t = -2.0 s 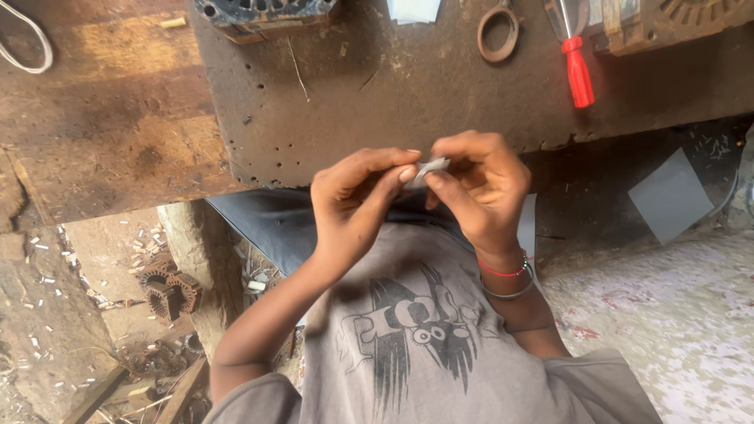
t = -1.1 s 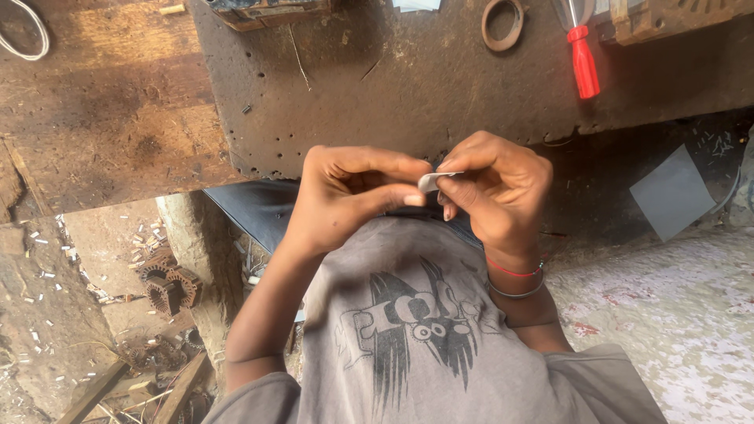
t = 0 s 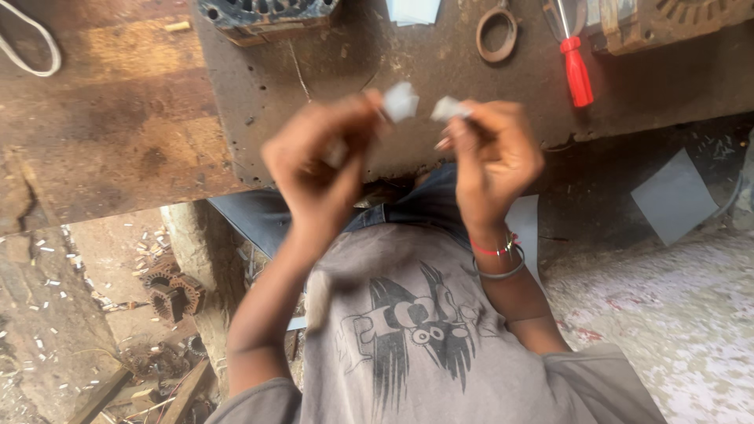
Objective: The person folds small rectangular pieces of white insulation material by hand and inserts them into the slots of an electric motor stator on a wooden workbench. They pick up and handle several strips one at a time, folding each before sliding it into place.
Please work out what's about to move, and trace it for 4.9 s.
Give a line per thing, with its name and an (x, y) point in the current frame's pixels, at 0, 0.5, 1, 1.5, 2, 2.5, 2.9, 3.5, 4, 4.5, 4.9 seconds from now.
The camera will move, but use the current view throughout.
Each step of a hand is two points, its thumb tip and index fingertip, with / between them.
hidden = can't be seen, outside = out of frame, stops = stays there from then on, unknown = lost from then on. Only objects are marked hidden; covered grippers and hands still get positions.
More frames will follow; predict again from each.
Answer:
small creased white insulation strip: (450, 110) (462, 96) (465, 96) (479, 103) (441, 164) (434, 161) (436, 162) (441, 168) (440, 179) (431, 170) (464, 94)
white insulation piece: hidden hidden hidden (444, 44) (406, 159) (425, 168) (428, 169) (429, 174) (429, 185) (422, 180) hidden
right hand: (459, 118)/(464, 109) (469, 104)/(474, 97) (473, 104)/(478, 96) (482, 114)/(493, 102) (451, 166)/(454, 161) (438, 165)/(439, 147) (441, 163)/(442, 150) (443, 168)/(444, 162) (443, 181)/(440, 173) (436, 166)/(431, 171) (470, 99)/(473, 89)

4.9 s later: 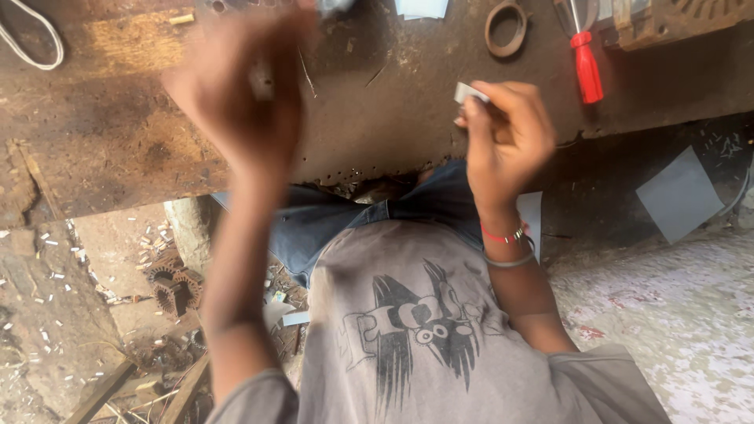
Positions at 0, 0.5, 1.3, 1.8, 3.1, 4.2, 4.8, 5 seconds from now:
small creased white insulation strip: (469, 93) (468, 97) (468, 113) (436, 160) (438, 177) (460, 96) (514, 89) (507, 98)
white insulation piece: hidden hidden (410, 162) (427, 168) (425, 178) hidden hidden hidden
white insulation piece: hidden hidden hidden hidden hidden hidden (435, 77) (424, 147)
right hand: (475, 98)/(478, 88) (471, 99)/(476, 90) (477, 119)/(486, 113) (437, 167)/(440, 146) (452, 172)/(435, 176) (463, 101)/(468, 94) (512, 99)/(526, 86) (507, 105)/(521, 99)

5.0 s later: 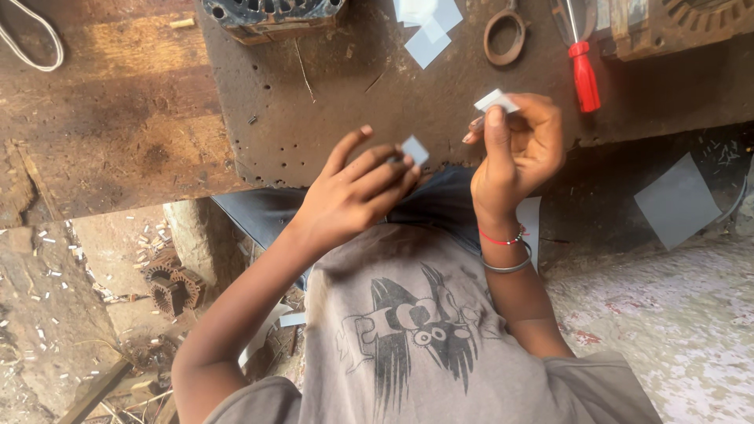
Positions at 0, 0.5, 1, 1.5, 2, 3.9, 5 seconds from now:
small creased white insulation strip: (495, 102) (431, 156) (431, 169) (434, 173) (433, 180) (464, 93) (428, 159)
white insulation piece: (413, 151) (418, 160) (422, 176) (424, 178) (421, 185) hidden hidden
white insulation piece: (426, 45) (426, 45) (426, 45) (426, 45) (426, 45) (426, 45) (407, 164)
left hand: (398, 188)/(420, 167) (407, 174)/(406, 147) (403, 182)/(409, 159) (402, 183)/(406, 163) (405, 190)/(406, 174) outside (406, 176)/(408, 151)
right hand: (495, 109)/(508, 103) (427, 168)/(435, 143) (435, 172)/(435, 159) (434, 174)/(431, 165) (433, 181)/(429, 176) (468, 95)/(472, 88) (427, 167)/(433, 149)

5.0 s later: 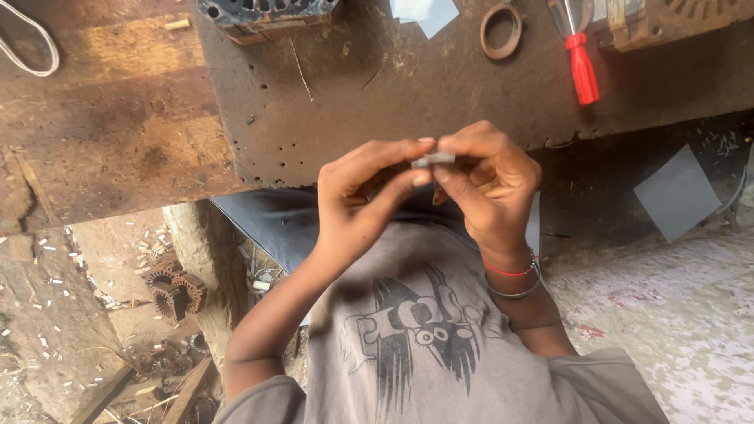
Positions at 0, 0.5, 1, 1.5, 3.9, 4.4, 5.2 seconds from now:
small creased white insulation strip: (442, 157) (444, 167) (438, 179) (441, 179) (473, 87) (476, 85) (503, 87)
white insulation piece: (424, 161) (433, 174) (428, 183) (430, 184) hidden hidden hidden
white insulation piece: (438, 16) (438, 16) (438, 16) (438, 16) (438, 16) (438, 16) (466, 21)
left hand: (419, 174)/(422, 149) (422, 178)/(423, 155) (412, 192)/(420, 164) (413, 192)/(415, 175) unknown
right hand: (440, 165)/(447, 147) (448, 167)/(447, 153) (446, 173)/(450, 168) (440, 182)/(437, 174) (479, 92)/(486, 86) (484, 91)/(489, 84) (507, 96)/(514, 87)

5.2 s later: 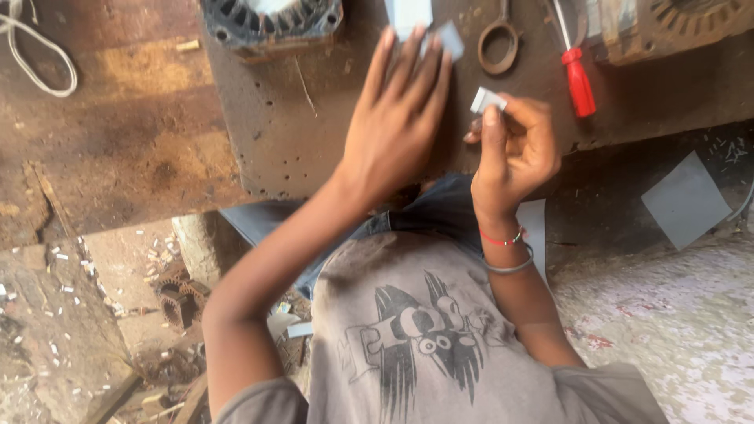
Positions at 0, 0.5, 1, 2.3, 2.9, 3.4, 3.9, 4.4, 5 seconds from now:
small creased white insulation strip: (488, 101) (442, 176) (430, 177) (425, 185) (426, 190) (424, 191) (429, 133) (440, 106) (447, 105)
white insulation piece: (447, 42) (416, 174) (421, 185) (415, 191) (416, 195) (417, 194) (405, 144) hidden hidden
small stack of white insulation pieces: (411, 14) (411, 14) (411, 14) (411, 14) (411, 14) (411, 14) (411, 14) (411, 14) (408, 43)
left hand: (431, 110)/(440, 51) (396, 183)/(405, 166) (404, 188)/(408, 166) (398, 195)/(404, 172) (402, 197)/(404, 182) (399, 197)/(400, 182) (371, 150)/(369, 126) outside (393, 110)/(402, 60)
right hand: (492, 109)/(498, 101) (455, 170)/(461, 164) (434, 179)/(437, 165) (430, 183)/(432, 177) (428, 190)/(429, 185) (434, 191)/(428, 184) (439, 136)/(443, 132) (450, 112)/(454, 105) (456, 109)/(462, 103)

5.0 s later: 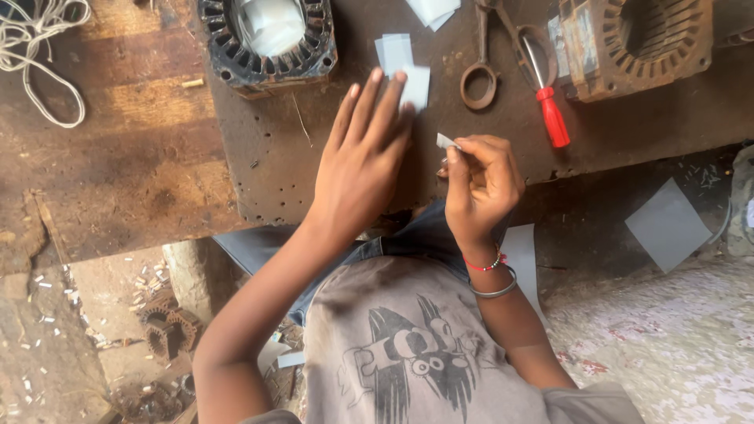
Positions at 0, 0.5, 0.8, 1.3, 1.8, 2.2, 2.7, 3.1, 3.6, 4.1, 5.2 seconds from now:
small creased white insulation strip: (448, 141) (448, 142) (451, 147) (421, 197) (424, 209) (421, 221) (423, 226) (422, 219) (460, 147) (456, 140) (410, 202)
white insulation piece: hidden (399, 124) (398, 183) (403, 207) (414, 217) (413, 225) (412, 227) (412, 226) (367, 144) hidden hidden
left hand: (396, 144)/(405, 99) (413, 181)/(413, 132) (387, 221)/(400, 197) (391, 210)/(393, 192) (400, 222)/(401, 200) (399, 232)/(404, 209) (396, 231)/(393, 219) (400, 228)/(400, 214) (339, 154)/(342, 148) (229, 58)/(250, 61) (379, 209)/(389, 195)
right hand: (456, 145)/(462, 140) (457, 147)/(462, 143) (459, 153)/(464, 149) (419, 205)/(424, 187) (425, 211)/(428, 197) (429, 215)/(433, 211) (440, 235)/(420, 218) (430, 220)/(424, 218) (461, 150)/(463, 140) (462, 143)/(463, 134) (416, 207)/(420, 200)

